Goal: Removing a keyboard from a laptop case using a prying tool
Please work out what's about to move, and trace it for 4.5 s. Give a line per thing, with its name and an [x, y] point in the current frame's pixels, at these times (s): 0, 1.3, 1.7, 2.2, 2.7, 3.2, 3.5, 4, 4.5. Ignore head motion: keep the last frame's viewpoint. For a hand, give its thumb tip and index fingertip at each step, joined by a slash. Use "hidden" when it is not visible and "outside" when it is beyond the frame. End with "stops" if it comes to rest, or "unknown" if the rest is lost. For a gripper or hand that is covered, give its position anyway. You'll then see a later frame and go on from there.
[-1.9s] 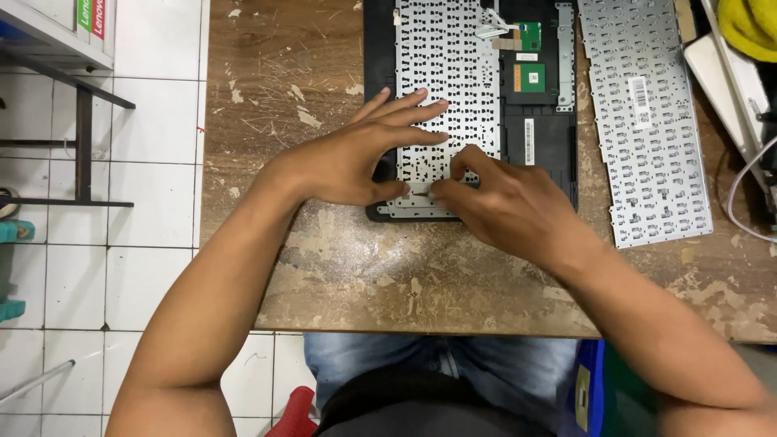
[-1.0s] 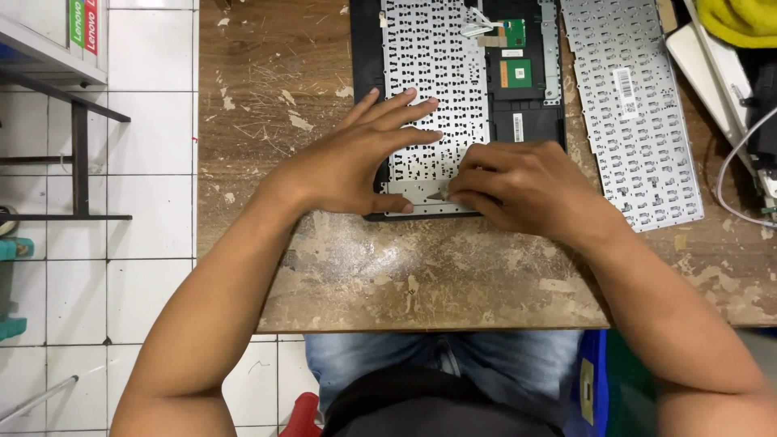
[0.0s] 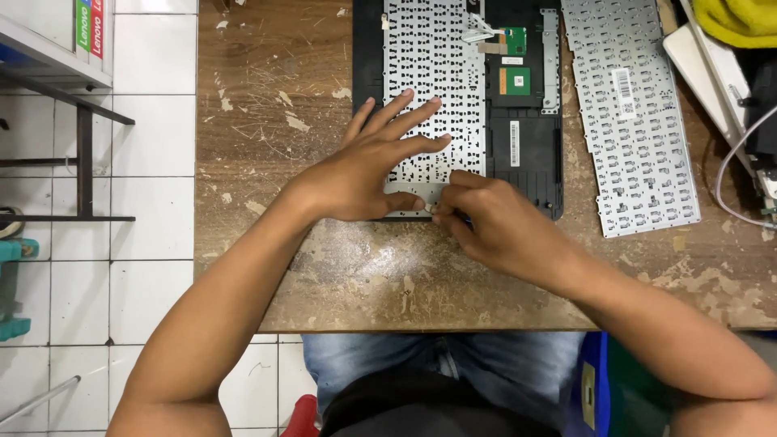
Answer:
thin metal prying tool: [437, 211] [434, 200] [478, 168] [473, 160] [477, 165] [475, 163] [479, 163] [483, 157] [463, 183]
right hand: [443, 219]/[444, 230] [445, 199]/[439, 197] [447, 186]/[437, 198] [443, 181]/[436, 193] [442, 189]/[442, 194] [443, 183]/[435, 192] [444, 179]/[440, 192] [436, 170]/[439, 174] [455, 190]/[439, 196]

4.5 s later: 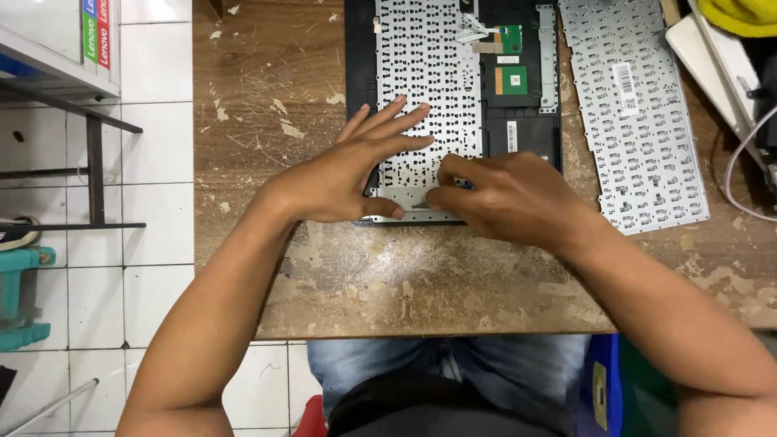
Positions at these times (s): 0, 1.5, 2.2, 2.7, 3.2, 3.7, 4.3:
thin metal prying tool: [459, 186] [447, 194] [499, 179] [496, 174] [471, 161] [498, 178] [445, 202]
left hand: [403, 222]/[440, 141] [411, 221]/[440, 143] [418, 224]/[444, 145] [423, 234]/[441, 138] [429, 236]/[441, 141] [436, 237]/[438, 147] [438, 230]/[431, 210]
right hand: [451, 193]/[434, 200] [453, 197]/[457, 189] [455, 201]/[457, 189] [445, 202]/[460, 194] [429, 187]/[437, 188] [483, 183]/[456, 192] [484, 197]/[451, 197]

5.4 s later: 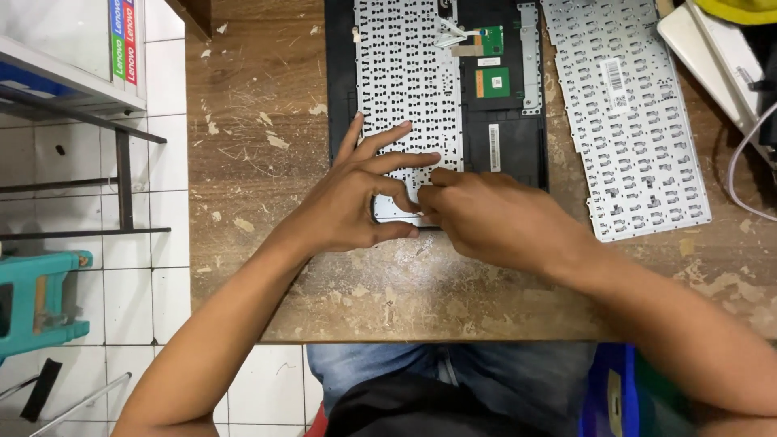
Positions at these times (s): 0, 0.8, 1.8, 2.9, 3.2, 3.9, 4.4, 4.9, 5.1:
thin metal prying tool: [422, 214] [474, 185] [425, 194] [439, 218] [439, 216] [440, 210] [452, 203] [495, 182] [442, 206]
left hand: [417, 239]/[411, 222] [417, 240]/[429, 191] [418, 234]/[434, 181] [433, 235]/[433, 222] [433, 235]/[439, 204] [432, 236]/[430, 221] [430, 238]/[437, 197] [432, 234]/[429, 201] [432, 234]/[428, 201]
right hand: [439, 210]/[447, 229] [431, 207]/[434, 201] [432, 196]/[439, 187] [453, 216]/[457, 233] [454, 218]/[456, 228] [456, 213]/[453, 215] [453, 205]/[451, 202] [453, 206]/[458, 208] [457, 208]/[462, 211]

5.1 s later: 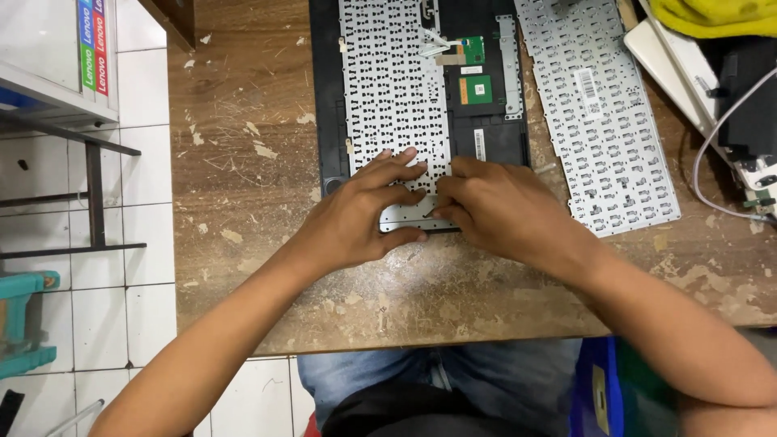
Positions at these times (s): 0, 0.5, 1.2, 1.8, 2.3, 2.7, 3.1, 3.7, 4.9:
thin metal prying tool: [435, 211] [479, 174] [479, 170] [475, 187] [512, 151] [492, 161] [476, 164] [473, 167] [468, 169]
black laptop case with keyboard: [420, 91] [420, 91] [420, 91] [420, 91] [412, 96] [407, 99] [406, 99] [405, 101] [410, 106]
left hand: [426, 239]/[421, 206] [415, 242]/[424, 175] [419, 242]/[425, 153] [426, 242]/[424, 227] [419, 241]/[400, 227] [412, 249]/[402, 208] [419, 251]/[398, 204] [447, 243]/[401, 200] [440, 222]/[404, 209]
right hand: [450, 213]/[455, 215] [445, 207]/[447, 208] [435, 201]/[438, 201] [470, 200]/[468, 197] [482, 188]/[480, 180] [457, 195]/[463, 194] [451, 196]/[462, 191] [444, 194]/[452, 192] [442, 196]/[452, 182]

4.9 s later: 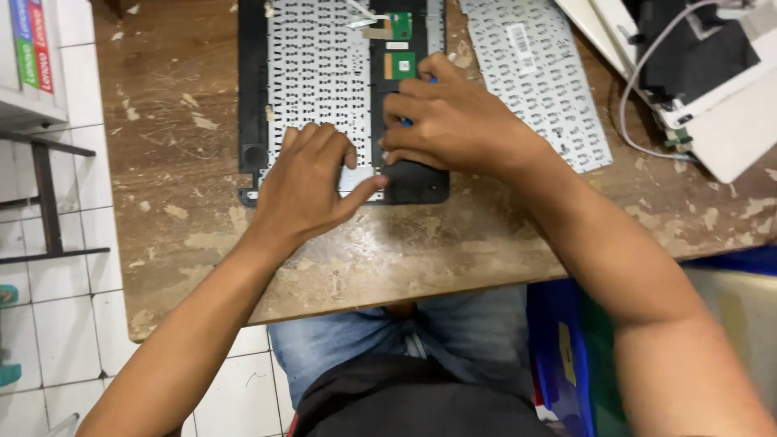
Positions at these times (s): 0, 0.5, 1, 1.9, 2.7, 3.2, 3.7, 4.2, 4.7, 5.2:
thin metal prying tool: [407, 124] [406, 141] [418, 130] [394, 153] [385, 133] [403, 141] [413, 142] [391, 110] stops
black laptop case with keyboard: [344, 63] [344, 63] [342, 65] [339, 62] [336, 60] [343, 72] [335, 82] [341, 86] stops
left hand: [383, 178]/[348, 169] [363, 155]/[347, 166] [359, 149]/[346, 164] [357, 149]/[346, 164] [350, 144]/[346, 156] [356, 161]/[337, 180] [354, 215]/[361, 155] [353, 235]/[349, 178] [356, 237]/[354, 175] [358, 236]/[355, 165]
right hand: [383, 153]/[392, 139] [395, 153]/[402, 151] [395, 156]/[402, 154] [395, 156]/[404, 154] [378, 132]/[391, 130] [396, 147]/[398, 137] [415, 167]/[374, 170] [403, 154]/[354, 162] [392, 152]/[364, 167] [393, 153]/[368, 171]

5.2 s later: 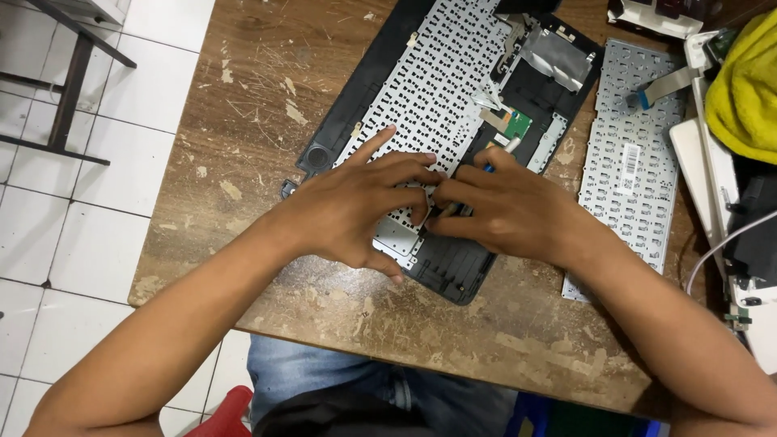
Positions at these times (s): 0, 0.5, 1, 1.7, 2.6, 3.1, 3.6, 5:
thin metal prying tool: [475, 181] [470, 194] [487, 216] hidden [479, 224] [484, 218] stops
left hand: [401, 289]/[424, 217] [407, 288]/[432, 202] [404, 287]/[408, 220] [401, 286]/[394, 233] [397, 278]/[425, 220] [398, 279]/[406, 225] [402, 279]/[397, 235] [405, 286]/[408, 219]
right hand: [462, 217]/[436, 229] [471, 221]/[451, 239] [448, 234]/[453, 246] [444, 256]/[442, 253] [453, 234]/[429, 239] [436, 242]/[442, 238] [435, 241]/[440, 243] [429, 244]/[445, 241]

